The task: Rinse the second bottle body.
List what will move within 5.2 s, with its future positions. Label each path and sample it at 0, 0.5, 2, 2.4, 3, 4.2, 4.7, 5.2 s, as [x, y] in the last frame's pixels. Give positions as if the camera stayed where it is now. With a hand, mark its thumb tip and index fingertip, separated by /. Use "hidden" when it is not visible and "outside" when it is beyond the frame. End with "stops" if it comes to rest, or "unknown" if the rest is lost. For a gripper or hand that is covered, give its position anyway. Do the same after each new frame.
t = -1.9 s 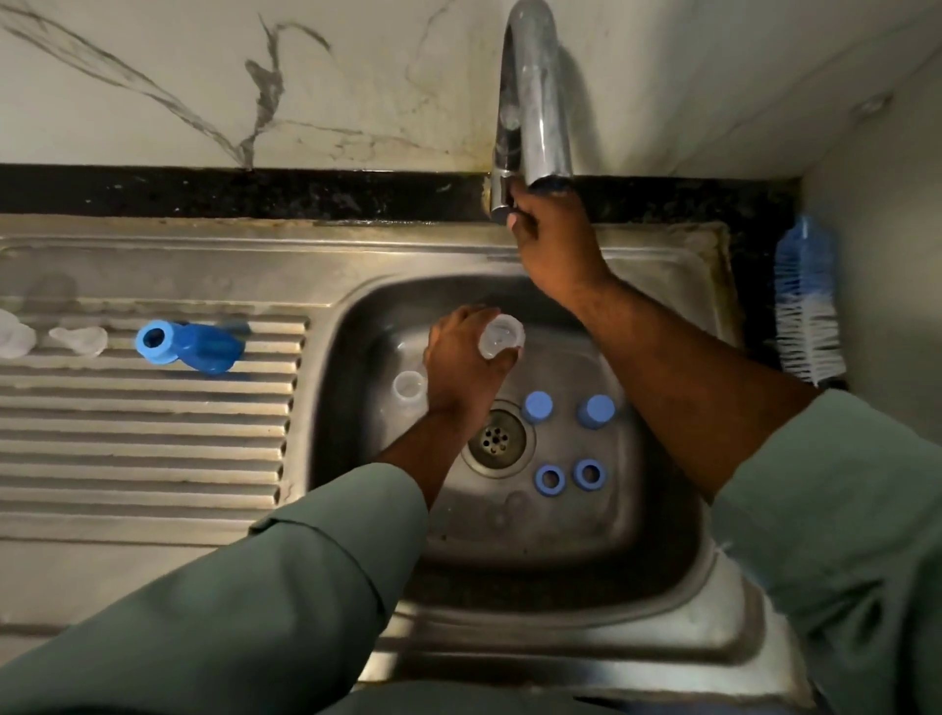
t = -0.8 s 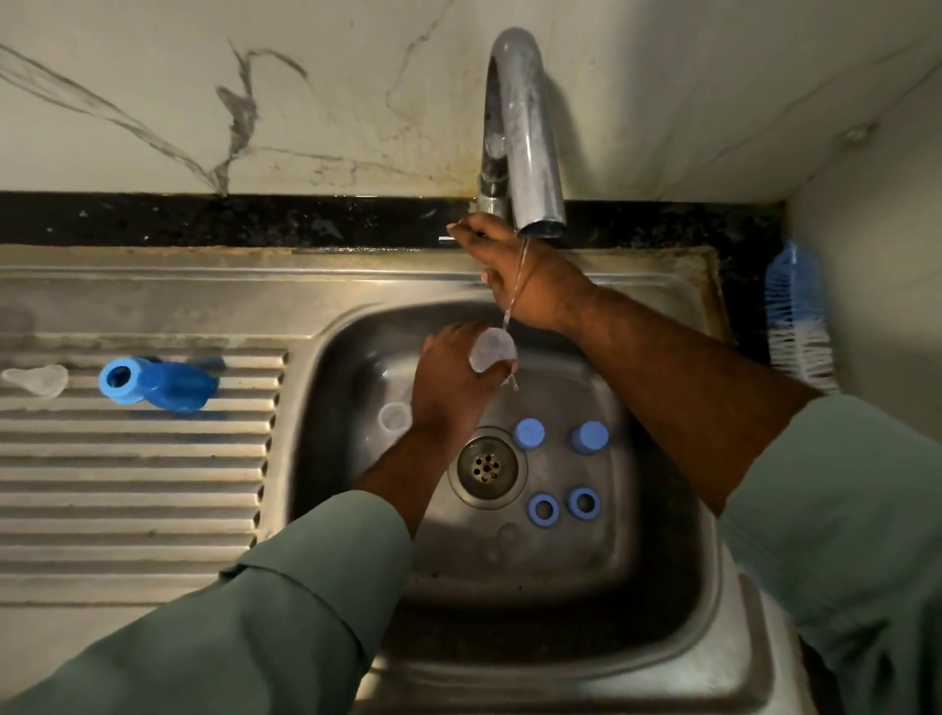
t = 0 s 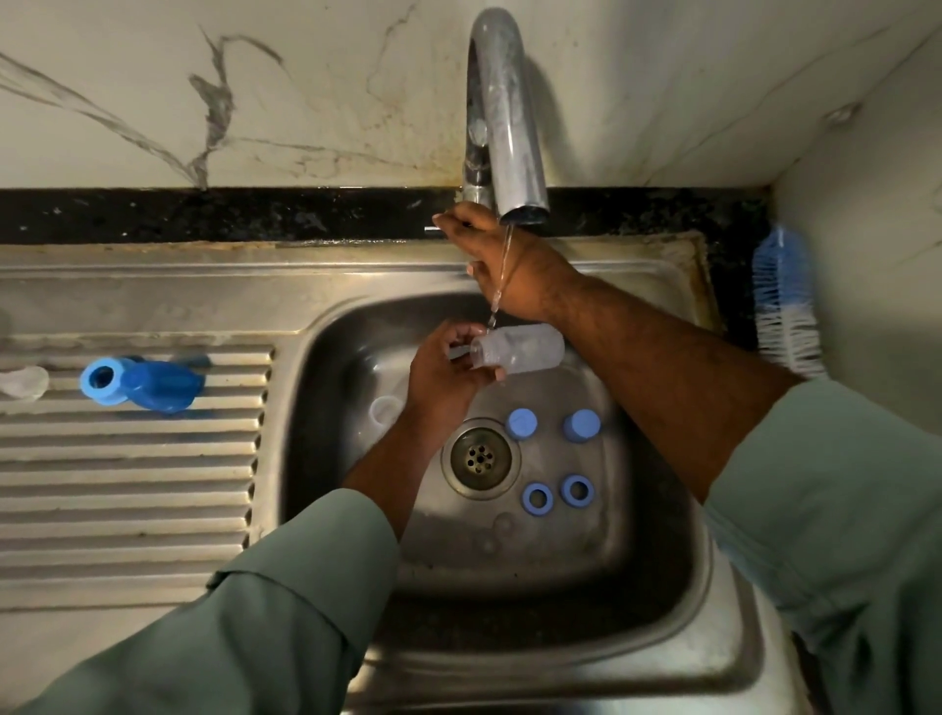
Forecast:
small clear baby bottle body: [518, 349] [528, 339] [481, 330] [498, 341] [468, 335] [485, 323] [471, 323] [474, 334]
left hand: [501, 377]/[485, 334] [511, 361]/[491, 323] [458, 339]/[472, 352] [468, 346]/[464, 347] [429, 338]/[437, 342] [477, 301]/[504, 319] [433, 314]/[489, 326] [474, 313]/[498, 325]

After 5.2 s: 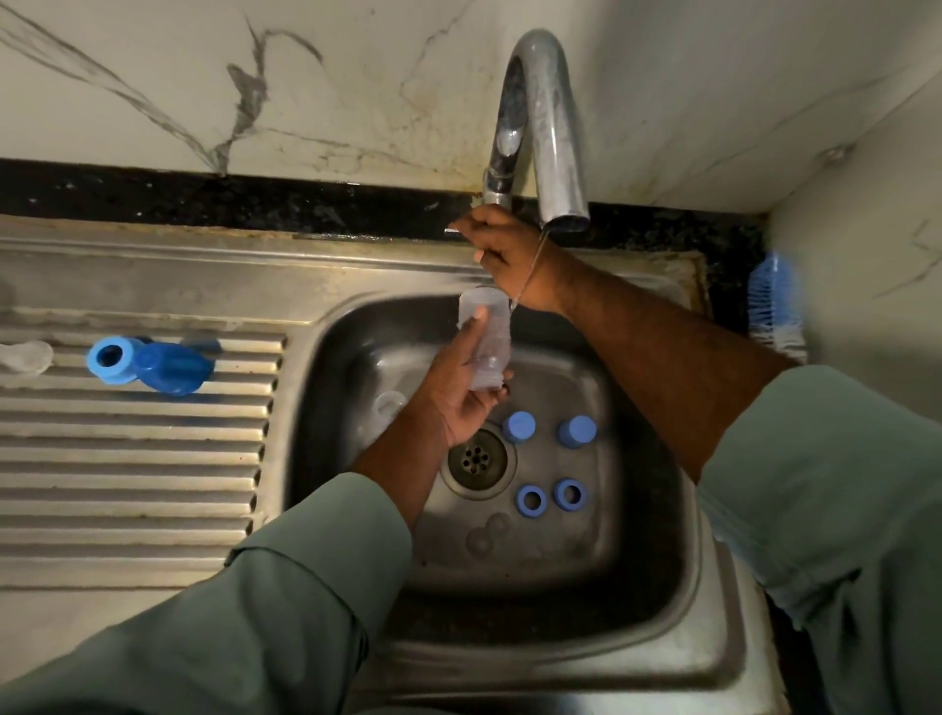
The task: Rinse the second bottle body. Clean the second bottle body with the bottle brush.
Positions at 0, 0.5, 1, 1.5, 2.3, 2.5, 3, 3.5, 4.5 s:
small clear baby bottle body: [486, 335] [500, 338] [484, 354] [487, 346] [492, 354] [487, 361] [506, 343] [559, 484] [120, 315]
blue and white bottle brush: [782, 339] [782, 339] [782, 339] [782, 339] [782, 339] [782, 339] [782, 339] [828, 453] [412, 545]
chrome tap handle: [456, 229] [457, 229] [456, 230] [455, 231] [457, 230] [485, 230] [496, 229] stops
left hand: [488, 314]/[508, 327] [510, 364]/[493, 312] [471, 335]/[483, 355] [480, 329]/[493, 340] [477, 337]/[490, 348] [472, 343]/[483, 354] [506, 368]/[512, 299] [591, 513]/[568, 428] [89, 262]/[133, 293]
right hand: [478, 255]/[461, 225] [482, 253]/[461, 224] [486, 253]/[464, 225] [468, 260]/[455, 235] [475, 262]/[454, 232] [482, 259]/[460, 228] [566, 329]/[557, 313] [750, 505]/[742, 484] [589, 634]/[607, 661]

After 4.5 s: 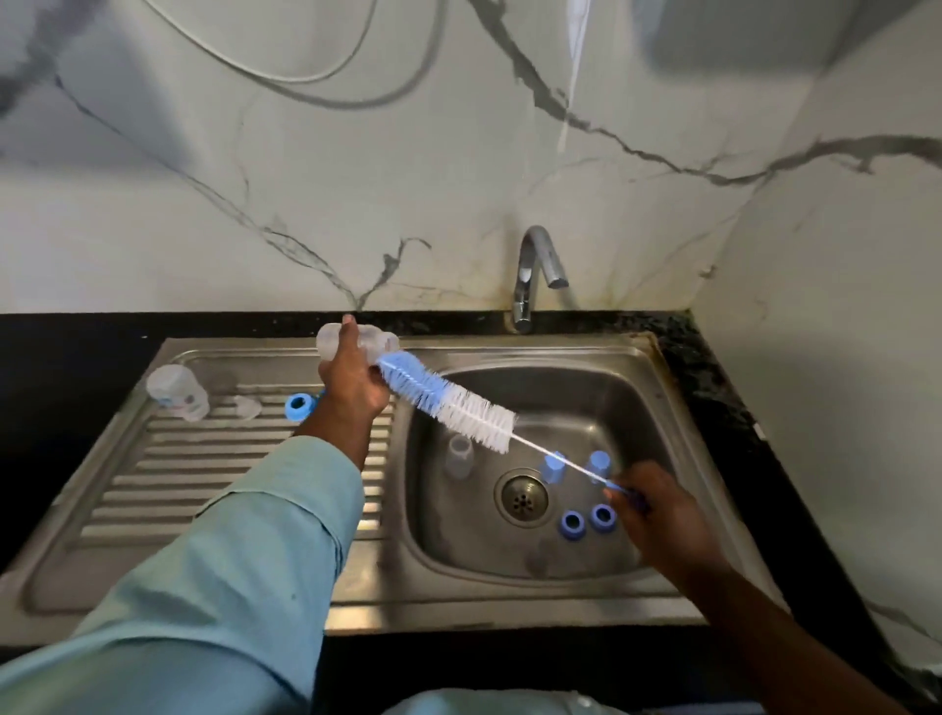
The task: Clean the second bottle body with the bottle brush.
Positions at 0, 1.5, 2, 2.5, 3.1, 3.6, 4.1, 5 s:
small clear baby bottle body: [356, 343] [384, 381] [375, 367] [383, 369] [396, 382] [409, 393] [423, 403] [399, 353]
blue and white bottle brush: [505, 432] [485, 405] [481, 409] [473, 437] [497, 410] [506, 407] [520, 413] [495, 411]
left hand: [358, 315]/[359, 337] [415, 360]/[396, 380] [402, 351]/[386, 364] [404, 361]/[401, 359] [413, 363]/[410, 375] [424, 368]/[436, 397] [437, 375]/[450, 405] [374, 319]/[408, 339]
right hand: [610, 491]/[620, 490] [623, 442]/[607, 423] [574, 459]/[587, 479] [573, 475]/[595, 494] [583, 412]/[593, 431] [632, 422]/[615, 401] [632, 392]/[643, 395] [576, 439]/[590, 466]

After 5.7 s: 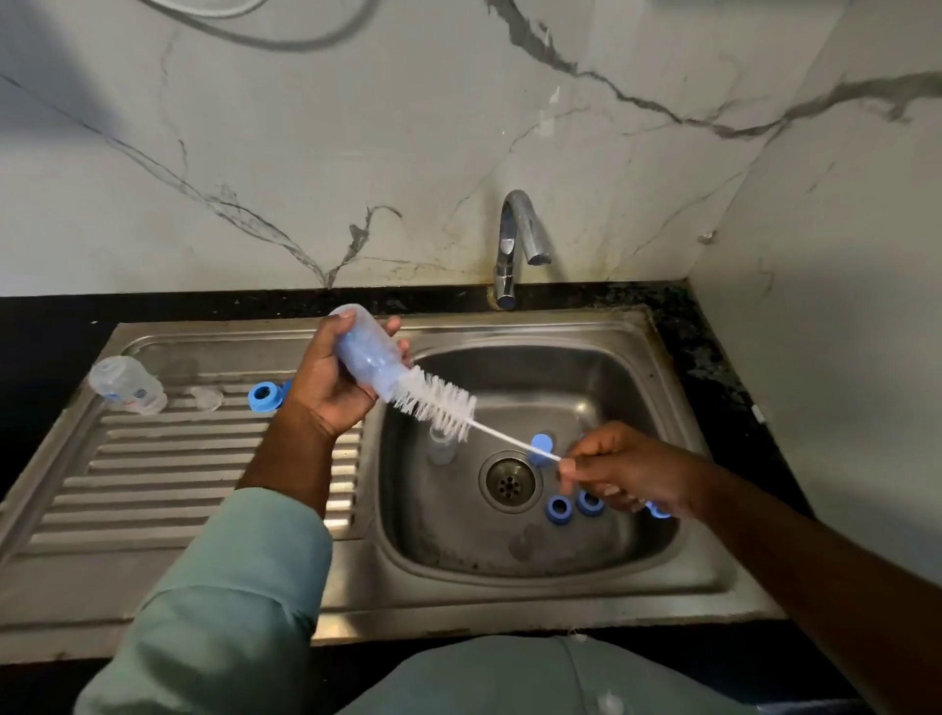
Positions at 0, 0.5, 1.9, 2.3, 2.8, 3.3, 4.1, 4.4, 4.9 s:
small clear baby bottle body: [369, 351] [398, 357] [413, 396] [407, 383] [410, 396] [419, 400] [408, 413] [415, 400] [474, 423]
blue and white bottle brush: [468, 420] [501, 404] [469, 381] [477, 379] [456, 404] [451, 380] [497, 425] [499, 404] [491, 400]
left hand: [366, 310]/[377, 318] [383, 328]/[375, 332] [427, 377]/[394, 372] [417, 374]/[366, 369] [404, 370]/[395, 372] [404, 373]/[414, 382] [398, 394]/[427, 394] [398, 393]/[436, 396] [451, 388]/[473, 405]
right hand: [558, 459]/[569, 487] [592, 438]/[605, 452] [532, 447]/[544, 473] [543, 453]/[549, 467] [524, 487]/[537, 509] [529, 451]/[527, 454] [585, 496]/[577, 479] [580, 474]/[567, 457] [568, 456]/[558, 459]

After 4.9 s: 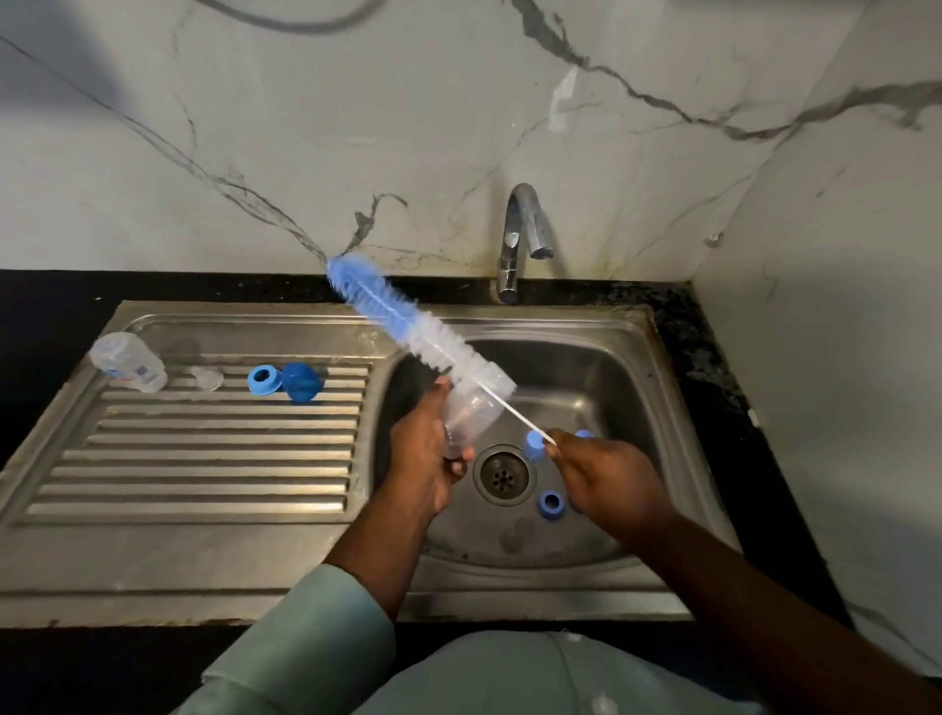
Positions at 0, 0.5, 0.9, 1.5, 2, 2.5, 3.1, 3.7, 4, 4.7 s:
small clear baby bottle body: [469, 413] [433, 387] [460, 397] [460, 392] [448, 389] [446, 378] [460, 384] [411, 352] [428, 353] [433, 361]
blue and white bottle brush: [487, 391] [510, 397] [500, 394] [487, 380] [509, 358] [505, 372] [505, 387] [486, 385] [478, 381] [471, 361]
left hand: [448, 377]/[469, 395] [455, 405]/[418, 367] [461, 427]/[455, 363] [435, 411]/[459, 368] [461, 395]/[437, 348] [457, 375]/[445, 327] [486, 379]/[463, 335] [431, 344]/[411, 338] [451, 340]/[442, 338] [457, 345]/[445, 341]
right hand: [561, 449]/[551, 452] [575, 466]/[581, 485] [547, 462]/[558, 494] [537, 446]/[543, 466] [565, 435]/[545, 465] [569, 444]/[554, 480] [552, 438]/[547, 477] [539, 453]/[537, 458] [531, 459]/[524, 453] [530, 436]/[523, 427]

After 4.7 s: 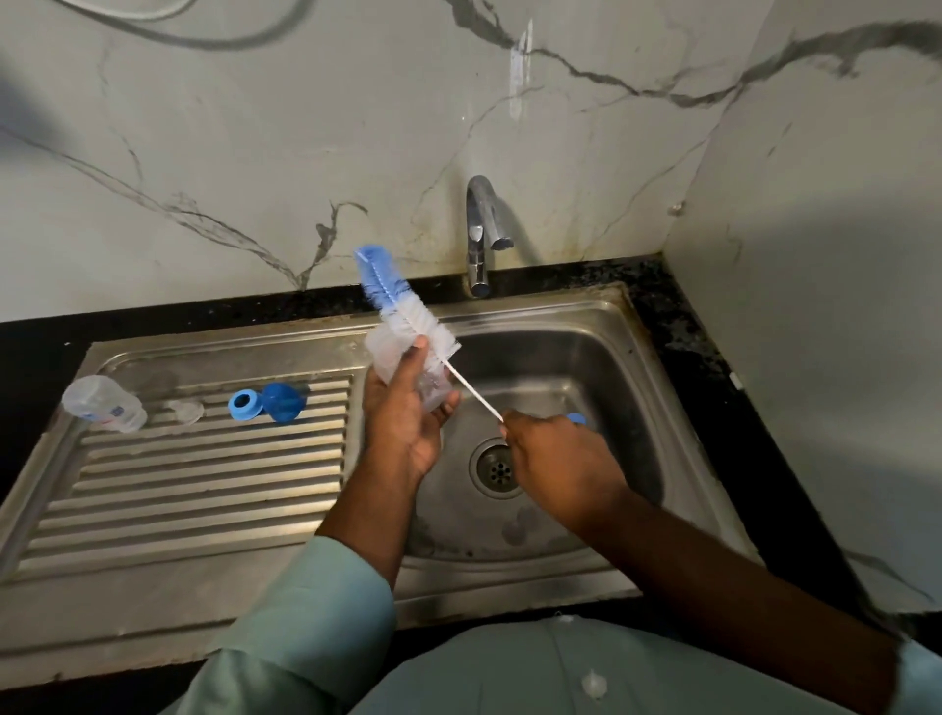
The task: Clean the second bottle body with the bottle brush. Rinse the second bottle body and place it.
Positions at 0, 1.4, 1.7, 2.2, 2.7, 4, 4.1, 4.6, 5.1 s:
small clear baby bottle body: [406, 366] [397, 358] [396, 369] [371, 352] [417, 369] [654, 374] [653, 370] [514, 348] [486, 342]
blue and white bottle brush: [443, 361] [451, 379] [445, 384] [440, 381] [445, 359] [684, 368] [685, 368] [695, 357] [695, 357]
chrome tap handle: [480, 283] [480, 283] [480, 283] [480, 283] [480, 283] [480, 283] [480, 283] [480, 283] [460, 285]
left hand: [427, 347]/[417, 343] [378, 336]/[407, 336] [406, 330]/[416, 345] [376, 316]/[391, 328] [408, 333]/[430, 339] [670, 364]/[661, 360] [668, 364]/[660, 357] [526, 334]/[503, 327] [490, 330]/[484, 328]
right hand: [510, 428]/[503, 419] [509, 443]/[505, 441] [503, 448]/[499, 439] [510, 443]/[501, 427] [511, 427]/[505, 416] [732, 431]/[737, 436] [731, 437]/[742, 431] [542, 314]/[538, 297] [475, 320]/[449, 283]

